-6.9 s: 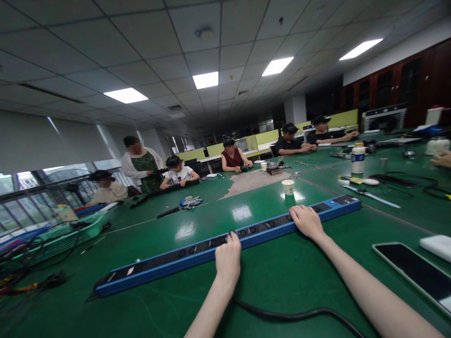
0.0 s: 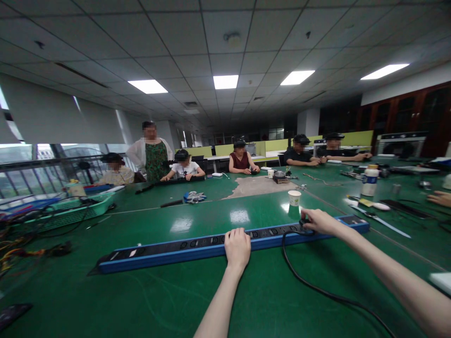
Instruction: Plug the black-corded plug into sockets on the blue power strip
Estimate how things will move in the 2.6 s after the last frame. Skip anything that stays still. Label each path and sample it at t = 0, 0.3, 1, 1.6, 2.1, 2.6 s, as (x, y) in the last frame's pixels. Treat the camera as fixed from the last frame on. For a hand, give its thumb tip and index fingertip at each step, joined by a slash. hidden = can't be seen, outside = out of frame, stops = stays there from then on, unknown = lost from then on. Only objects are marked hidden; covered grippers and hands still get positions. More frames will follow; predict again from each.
black plug with black cord: (305, 219) (303, 222) (304, 223) (301, 208) (328, 214) (335, 217)
right hand: (307, 226)/(304, 221) (306, 225)/(301, 221) (305, 227)/(303, 222) (301, 210)/(298, 208) (327, 217)/(324, 212) (332, 215)/(339, 216)

